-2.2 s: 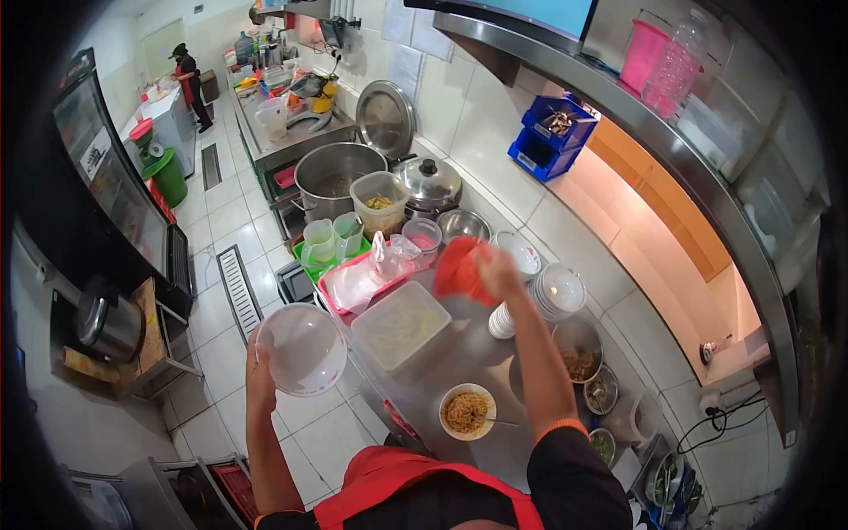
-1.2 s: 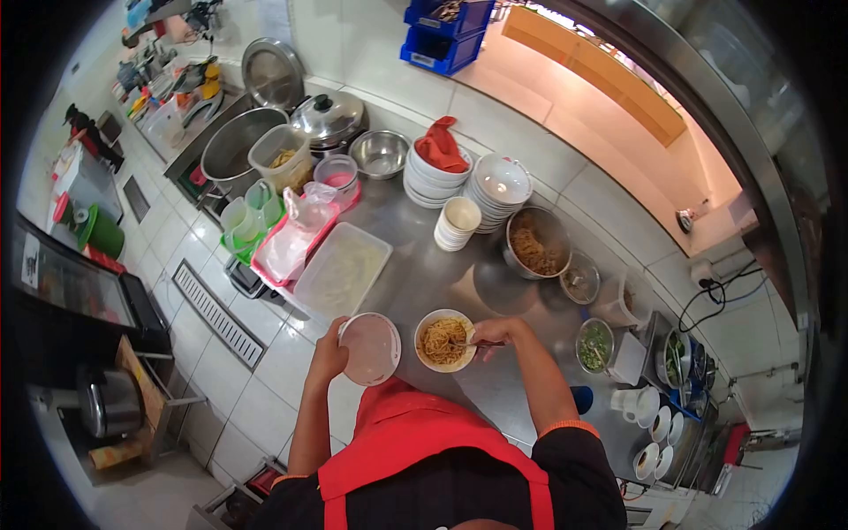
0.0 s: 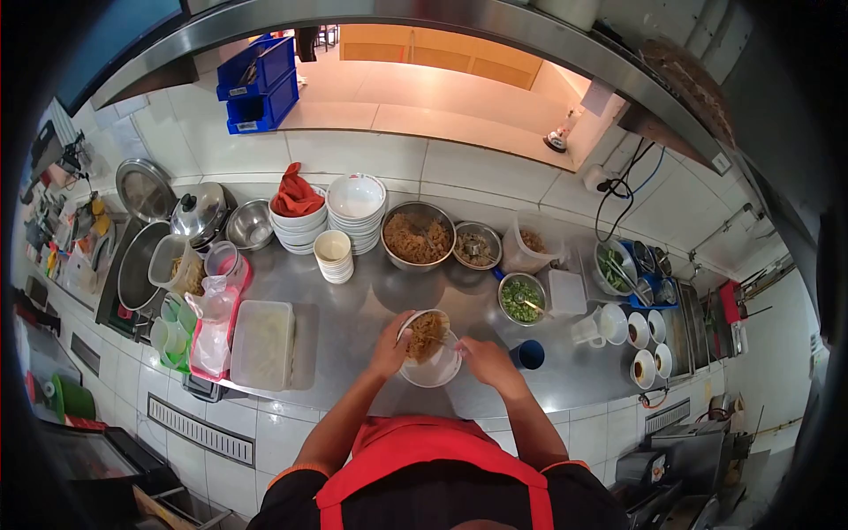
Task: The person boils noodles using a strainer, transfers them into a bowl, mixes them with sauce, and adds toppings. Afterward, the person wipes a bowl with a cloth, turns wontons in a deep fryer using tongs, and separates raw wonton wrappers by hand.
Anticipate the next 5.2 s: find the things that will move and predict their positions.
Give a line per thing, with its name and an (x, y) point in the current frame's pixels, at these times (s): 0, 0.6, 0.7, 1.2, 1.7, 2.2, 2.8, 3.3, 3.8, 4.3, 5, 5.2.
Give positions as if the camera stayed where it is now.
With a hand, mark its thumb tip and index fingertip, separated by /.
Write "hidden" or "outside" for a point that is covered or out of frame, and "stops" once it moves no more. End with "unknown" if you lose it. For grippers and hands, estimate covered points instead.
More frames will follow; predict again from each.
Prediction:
white serving bowl: (432, 363) (432, 363) (432, 363) (432, 363) (432, 363) (432, 363) (427, 355) (426, 340) stops
sauce-stained white mixing bowl: (423, 334) (436, 333) (437, 329) (430, 327) (544, 354) (616, 381) (618, 366) stops
portion of noodles: (424, 337) (428, 360) (428, 360) (428, 360) (428, 360) (428, 360) (426, 357) (425, 344) stops
metal mixing fork: (443, 342) (464, 351) (466, 349) (452, 335) (568, 384) (627, 406) hidden hidden hidden hidden hidden hidden
left hand: (411, 329)/(412, 315) (410, 347)/(425, 332) (411, 339)/(423, 325) (403, 319)/(401, 304) (509, 354)/(516, 336) (397, 388)/(394, 413) (407, 360)/(421, 368) (399, 375)/(407, 371) (337, 333)/(337, 327) (230, 122)/(231, 116) (233, 112)/(233, 115) (216, 119)/(215, 123)
right hand: (463, 353)/(461, 344) (479, 360)/(475, 355) (481, 355)/(478, 349) (468, 351)/(464, 348) (574, 350)/(547, 342) (625, 396)/(614, 398) (619, 389)/(615, 393) (621, 311)/(630, 305) (500, 369)/(490, 364) (413, 323)/(411, 324) (248, 70)/(251, 61) (248, 67)/(253, 59)

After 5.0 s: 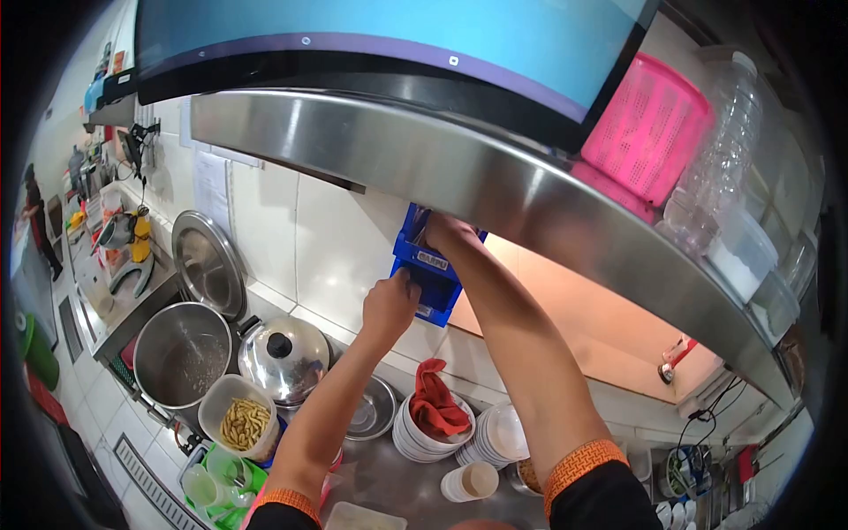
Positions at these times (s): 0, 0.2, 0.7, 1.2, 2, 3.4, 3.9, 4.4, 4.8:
metal spoon: hidden (402, 290) (439, 458) outside outside hidden hidden hidden hidden
metal fork: hidden hidden (552, 350) outside outside hidden hidden hidden hidden
left hand: (412, 284)/(405, 284) (399, 293)/(393, 297) (398, 482)/(398, 488) outside outside outside unknown
right hand: (434, 220)/(436, 205) (438, 216)/(442, 205) (574, 383)/(579, 375) outside outside outside unknown

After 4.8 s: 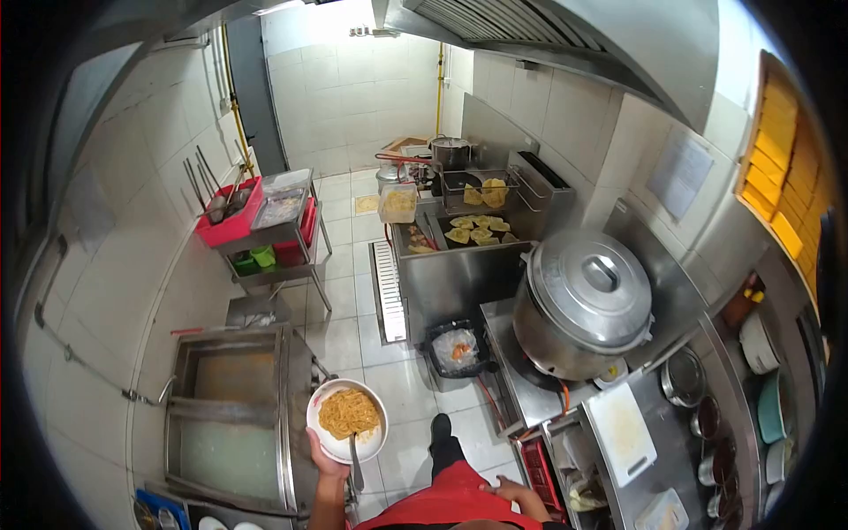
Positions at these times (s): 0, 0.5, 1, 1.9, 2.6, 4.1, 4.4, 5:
white serving bowl: (347, 420) (326, 317) (333, 238) (354, 240) (367, 245) (379, 227) (382, 230) (380, 236)
portion of noodles: (348, 413) (327, 317) (334, 240) (355, 244) (367, 247) (378, 230) (381, 234) (379, 238)
metal spoon: (355, 461) (339, 349) (327, 256) (345, 254) (358, 260) (371, 243) (371, 246) (372, 252)
red-handled metal tongs: (423, 235) (423, 235) (417, 228) (429, 223) (436, 226) (435, 224) (410, 209) (418, 223)
small fried meatball: hidden hidden hidden (414, 235) (414, 218) (385, 226) (385, 229) (386, 236)
small fried meatball: hidden hidden hidden hidden hidden (416, 218) (380, 205) (365, 239)
left hand: (306, 420)/(327, 400) (297, 325)/(307, 317) (311, 235)/(323, 235) (333, 233)/(348, 234) (345, 237)/(358, 238) (359, 220)/(371, 223) (363, 221)/(376, 225) (359, 227)/(370, 232)
right hand: (480, 485)/(499, 476) (447, 232)/(448, 232) (413, 235)/(417, 235) (438, 235)/(443, 234) (450, 235)/(452, 233) (449, 224)/(454, 227) (432, 205)/(433, 208) (434, 228)/(437, 229)

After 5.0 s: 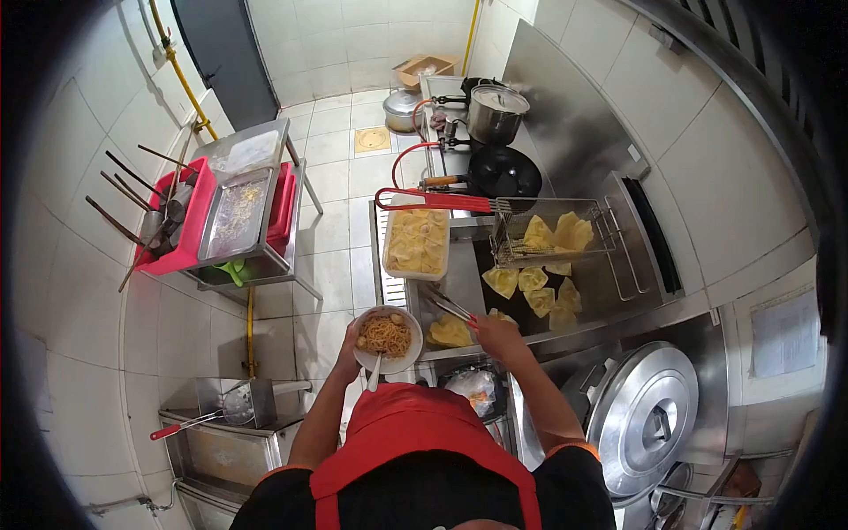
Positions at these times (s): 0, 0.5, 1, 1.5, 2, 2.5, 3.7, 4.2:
white serving bowl: (387, 339) (393, 343) (387, 350) (385, 347) (392, 347) (394, 341) (369, 361) (359, 373)
portion of noodles: (386, 335) (393, 339) (387, 346) (388, 344) (395, 343) (394, 336) (370, 356) (361, 368)
metal spoon: (375, 371) (376, 374) (374, 382) (370, 378) (377, 377) (385, 377) (359, 396) (352, 410)
red-handled metal tongs: (452, 307) (475, 341) (461, 297) (469, 300) (468, 349) (469, 320) (535, 323) (527, 307)
small fried meatball: (362, 342) (367, 341) (362, 350) (362, 348) (369, 345) (369, 343) (346, 362) (338, 376)
left hand: (352, 325)/(370, 316) (359, 322)/(380, 316) (353, 331)/(376, 323) (353, 332)/(376, 328) (361, 328)/(384, 323) (358, 328)/(375, 316) (331, 347)/(353, 337) (323, 364)/(347, 354)
right hand: (478, 331)/(482, 326) (505, 362)/(506, 350) (473, 318)/(480, 319) (480, 319)/(482, 322) (500, 371)/(501, 368) (483, 341)/(490, 345) (548, 343)/(550, 346) (534, 318)/(536, 330)

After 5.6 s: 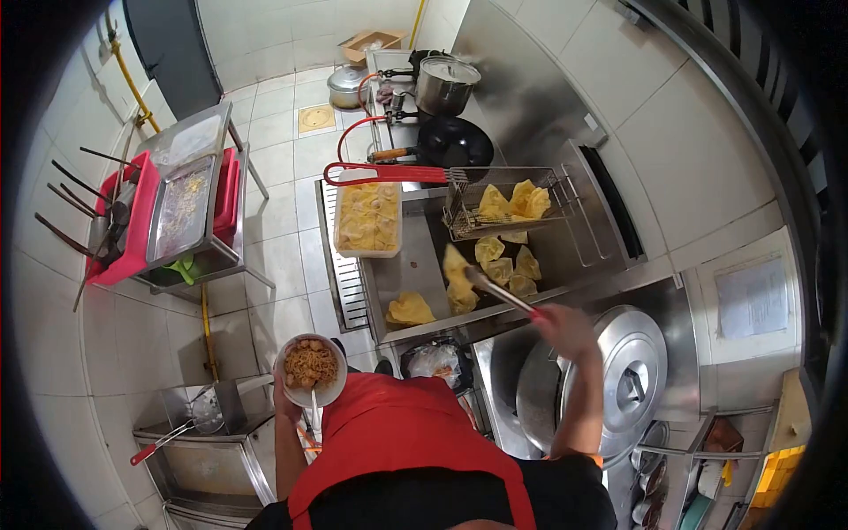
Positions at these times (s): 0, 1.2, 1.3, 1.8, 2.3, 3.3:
red-handled metal tongs: (505, 294) (541, 283) (536, 284) (523, 282) (542, 288) (555, 272)
fried wonton: (456, 266) (403, 298) stops
fried wonton: hidden (535, 265) (535, 265) (535, 265) (535, 265) (525, 250)
right hand: (538, 321)/(540, 314) (548, 292)/(551, 293) (541, 293)/(542, 293) (527, 294)/(527, 295) (548, 305)/(547, 305) (570, 288)/(574, 290)

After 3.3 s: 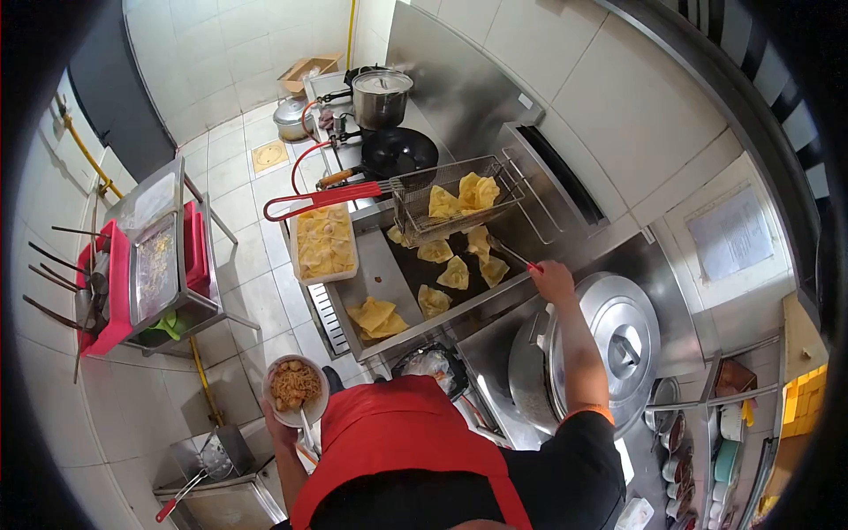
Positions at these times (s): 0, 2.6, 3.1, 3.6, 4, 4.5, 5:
white serving bowl: (295, 391) hidden hidden (283, 397) (286, 391) (284, 399) (276, 400)
portion of noodles: (294, 386) hidden hidden (283, 391) (284, 388) (282, 395) (274, 395)
red-handled metal tongs: (514, 256) (511, 266) (501, 281) (500, 270) (433, 291) (418, 321) (468, 263)
fried wonton: (478, 241) (501, 245) (482, 269) (466, 254) (395, 291) (370, 307) (370, 307)
right hand: (532, 268)/(538, 270) (518, 288)/(519, 291) (516, 299)/(517, 295) (529, 292)/(529, 288) (469, 309)/(471, 305) (443, 329)/(449, 325) (481, 268)/(486, 281)

